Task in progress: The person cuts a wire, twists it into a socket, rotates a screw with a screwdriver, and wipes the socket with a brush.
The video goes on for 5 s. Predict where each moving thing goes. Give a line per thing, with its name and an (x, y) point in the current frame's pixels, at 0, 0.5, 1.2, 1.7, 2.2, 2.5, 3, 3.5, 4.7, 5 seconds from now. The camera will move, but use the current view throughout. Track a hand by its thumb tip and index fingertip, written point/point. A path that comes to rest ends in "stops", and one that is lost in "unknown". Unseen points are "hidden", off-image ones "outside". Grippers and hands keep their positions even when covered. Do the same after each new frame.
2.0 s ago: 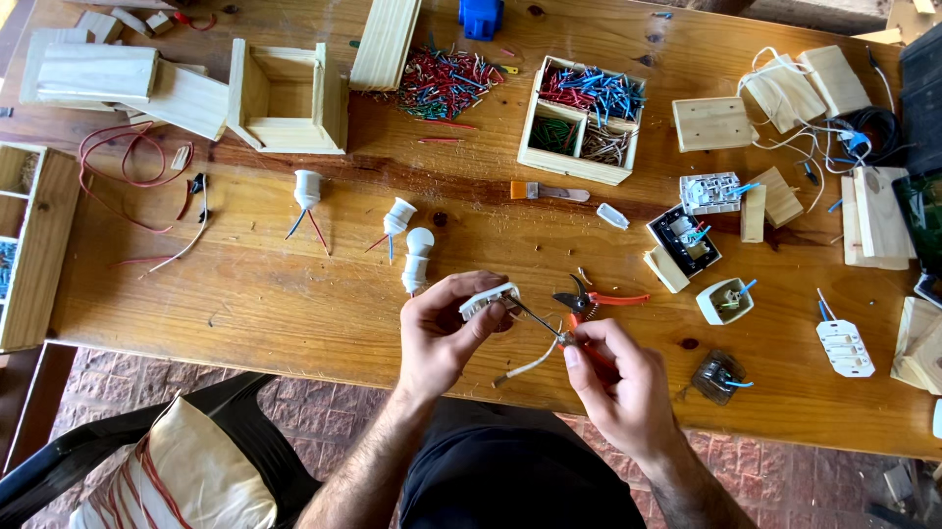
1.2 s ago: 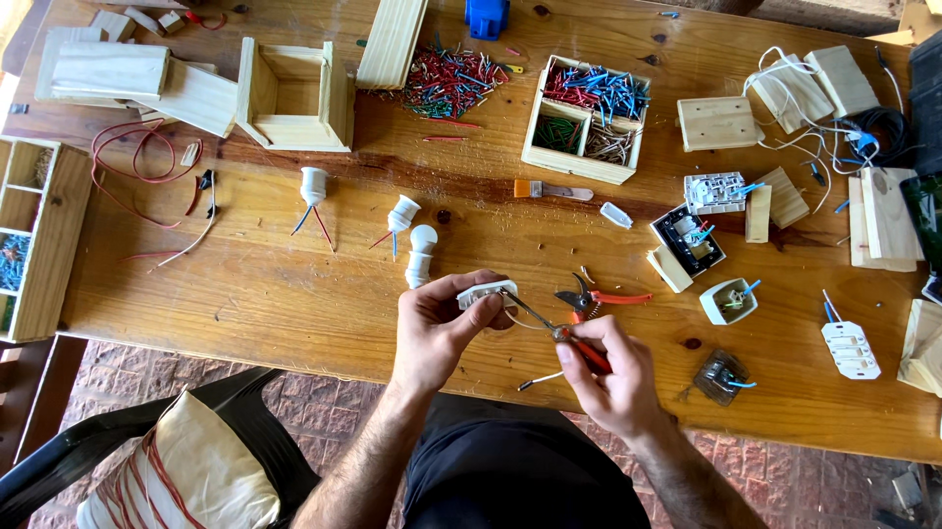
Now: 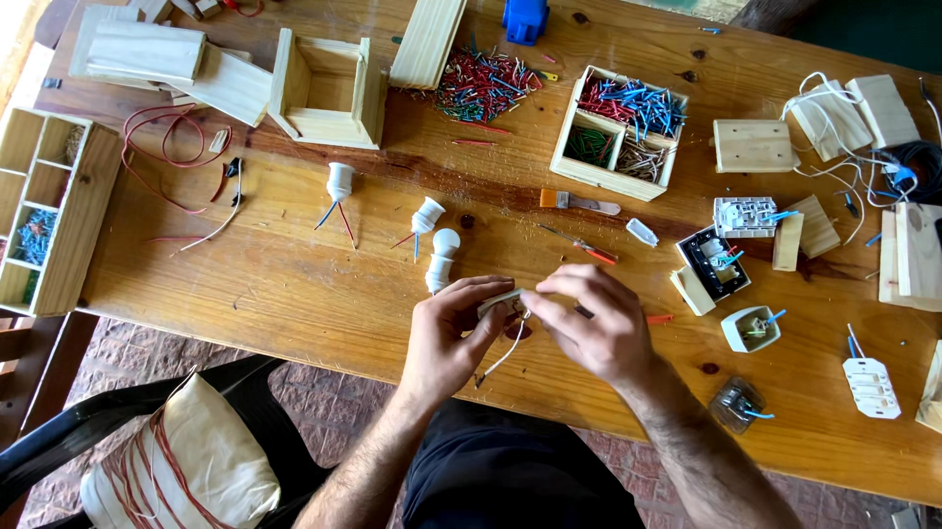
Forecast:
white electrical plug socket: (500, 303) (506, 311) (503, 292) (499, 285) (508, 287) (511, 289) (512, 294) (515, 338) stops
short white cable: (508, 350) (514, 379) (545, 381) (532, 387) (567, 380) hidden hidden hidden (682, 287) (662, 285)
left hand: (506, 310)/(512, 285) (512, 316)/(518, 298) (502, 297)/(512, 278) (495, 291)/(503, 273) (506, 292)/(511, 275) (513, 294)/(517, 275) (514, 297)/(516, 281) (516, 303)/(504, 324) (523, 328)/(543, 327) (512, 308)/(527, 344)
right hand: (533, 302)/(521, 300) (522, 303)/(528, 306) (529, 286)/(524, 287) (519, 303)/(534, 271) (526, 300)/(526, 267) (531, 299)/(531, 280) (533, 299)/(528, 293) (519, 337)/(524, 334) (536, 311)/(529, 318) (533, 316)/(527, 324)

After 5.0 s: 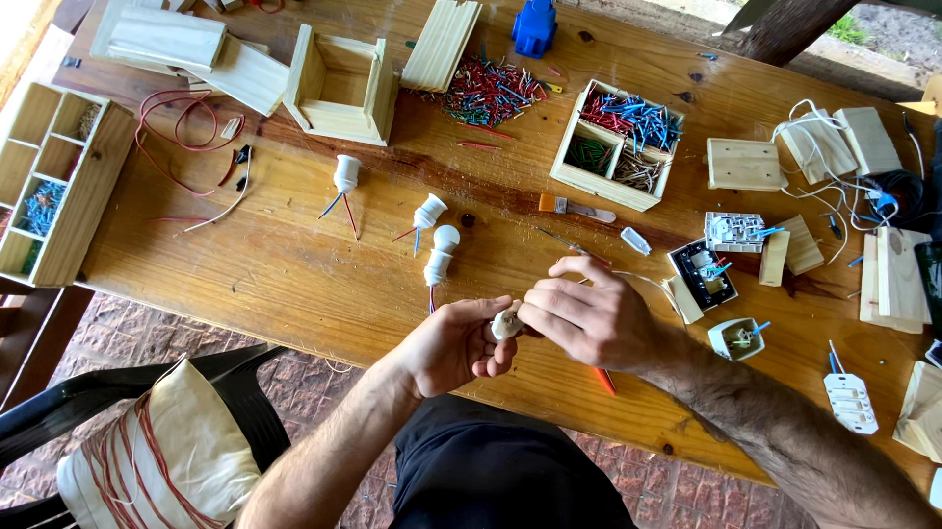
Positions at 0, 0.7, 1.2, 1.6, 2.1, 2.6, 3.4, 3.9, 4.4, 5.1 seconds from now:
white electrical plug socket: (505, 323) (508, 310) (509, 311) (512, 321) (522, 337) (524, 323) (528, 347) (521, 366) (524, 331) (514, 291)
short white cable: (651, 281) hidden hidden hidden (629, 257) (700, 300) (634, 251) (595, 271) (539, 323) (477, 381)
orange-handled cutting shears: (605, 379) (605, 379) (605, 379) (605, 379) (605, 379) (605, 379) (605, 379) (605, 379) (605, 379) (589, 328)
left hand: (506, 299)/(519, 335) (513, 311)/(523, 310) (518, 329)/(521, 306) (512, 314)/(518, 284) (524, 333)/(544, 322) (524, 365)/(530, 284) (528, 380)/(539, 321) (532, 391)/(549, 359) (530, 354)/(546, 326) (502, 291)/(524, 271)
right hand: (526, 304)/(520, 312) (529, 326)/(520, 328) (528, 329)/(524, 321) (525, 341)/(519, 351) (540, 363)/(529, 362) (544, 343)/(537, 344) (541, 366)/(552, 370) (537, 368)/(547, 375) (561, 344)/(553, 343) (568, 360)/(606, 316)

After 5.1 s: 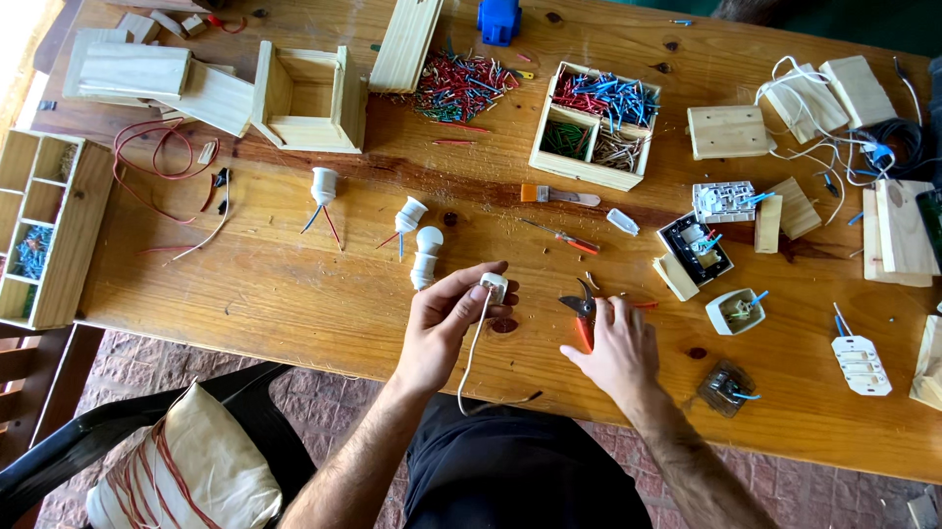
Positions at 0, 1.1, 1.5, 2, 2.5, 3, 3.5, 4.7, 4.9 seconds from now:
white electrical plug socket: (493, 288) (495, 307) (497, 307) (497, 304) (495, 293) (487, 283) (495, 288) (484, 290) (486, 287)
short white cable: (464, 382) (501, 391) (508, 392) (507, 384) (503, 381) (501, 395) (505, 401) (500, 393) (493, 395)
orange-handled cutting shears: (586, 314) (574, 360) (572, 358) (571, 355) (569, 344) (578, 341) (574, 347) (566, 358) (569, 356)
left hand: (480, 290)/(501, 267) (520, 338)/(507, 281) (523, 337)/(510, 282) (527, 328)/(514, 278) (527, 317)/(512, 266) (512, 307)/(496, 256) (521, 319)/(507, 265) (508, 320)/(496, 268) (502, 319)/(492, 267)
right hand: (566, 350)/(601, 301) (557, 389)/(581, 344) (552, 387)/(577, 347) (553, 377)/(573, 348) (546, 369)/(577, 350) (555, 368)/(582, 340) (551, 372)/(567, 357) (544, 377)/(561, 372) (547, 375)/(568, 375)

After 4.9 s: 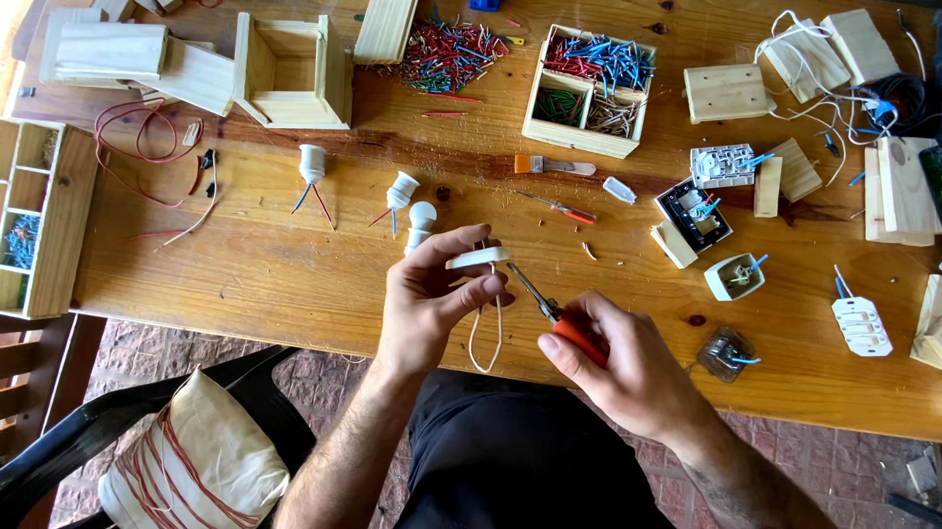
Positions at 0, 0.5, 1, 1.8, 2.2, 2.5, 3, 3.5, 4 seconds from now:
white electrical plug socket: (478, 257) (451, 248) (445, 256) (445, 254) (455, 250) (474, 251) (493, 268) (491, 258) (488, 253)
short white cable: (489, 364) (452, 328) (436, 332) (438, 319) (451, 322) (496, 306) (507, 332) (509, 327) (501, 338)
red-handled screwdriver: (559, 207) (559, 207) (559, 207) (559, 207) (572, 215) (551, 296) (551, 300) (542, 317) (546, 321)
orange-handled cutting shears: (561, 317) (555, 287) stops
left hand: (495, 289)/(484, 236) (456, 254)/(452, 232) (454, 262)/(448, 242) (441, 258)/(444, 239) (440, 252)/(449, 240) (462, 265)/(460, 246) (478, 281)/(480, 268) (476, 270)/(475, 256) (473, 266)/(476, 253)
right hand: (543, 343)/(565, 343) (540, 300)/(567, 272) (550, 284)/(572, 258) (573, 229)/(578, 210) (594, 236)/(585, 228) (563, 319)/(558, 301) (561, 324)/(554, 309) (564, 323)/(547, 359) (571, 330)/(549, 365)

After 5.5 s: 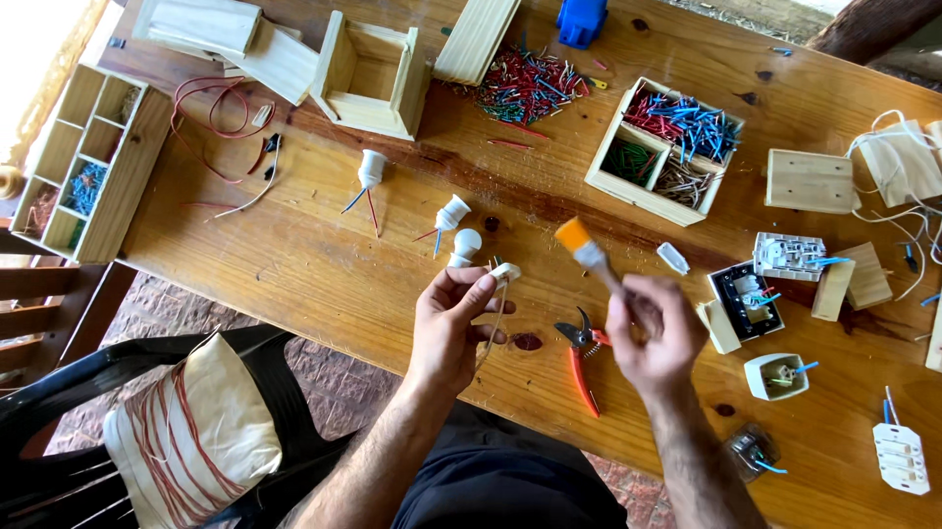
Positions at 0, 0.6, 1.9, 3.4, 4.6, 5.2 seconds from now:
white electrical plug socket: (503, 273) (526, 278) (517, 266) (538, 270) (554, 289) (559, 298)
short white cable: (489, 335) (504, 346) (492, 325) (502, 343) (519, 358) (512, 383)
small orange-bristled paintbrush: (595, 260) (592, 332) (580, 287) (586, 278) (573, 264) (573, 264)
left hand: (490, 275)/(487, 277) (519, 284)/(509, 283) (516, 266)/(504, 267) (520, 271)/(518, 275) (543, 293)/(535, 294) (538, 302)/(541, 308)
right hand: (617, 300)/(627, 287) (600, 355)/(600, 344) (613, 293)/(599, 290) (568, 287)/(567, 290) (564, 293)/(577, 295) (581, 325)/(578, 319)

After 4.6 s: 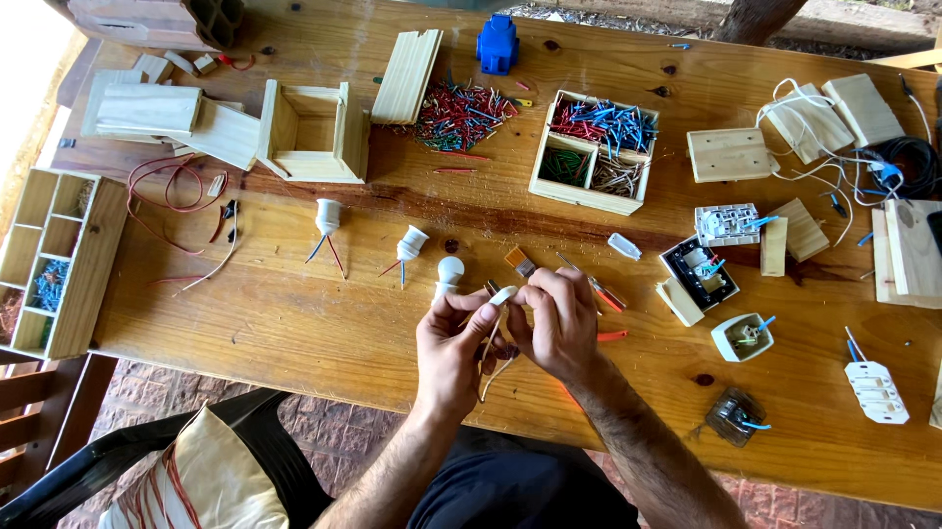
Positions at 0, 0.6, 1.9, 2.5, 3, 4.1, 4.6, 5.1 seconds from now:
white electrical plug socket: (502, 295) (509, 303) (484, 304) (481, 315) (464, 307) (466, 307) (481, 309) (492, 322)
short white cable: (484, 367) (484, 394) (463, 379) (462, 377) (451, 376) (457, 368) (472, 360) (486, 373)
left hand: (494, 301)/(489, 304) (494, 311)/(498, 317) (473, 313)/(468, 298) (472, 322)/(467, 307) (450, 312)/(447, 305) (449, 318)/(451, 311) (466, 322)/(465, 313) (486, 334)/(482, 324)
right hand: (509, 297)/(521, 297) (528, 322)/(526, 318) (512, 318)/(504, 313) (485, 327)/(478, 325) (490, 324)/(486, 328) (515, 271)/(525, 291) (490, 320)/(498, 323) (496, 320)/(502, 327)

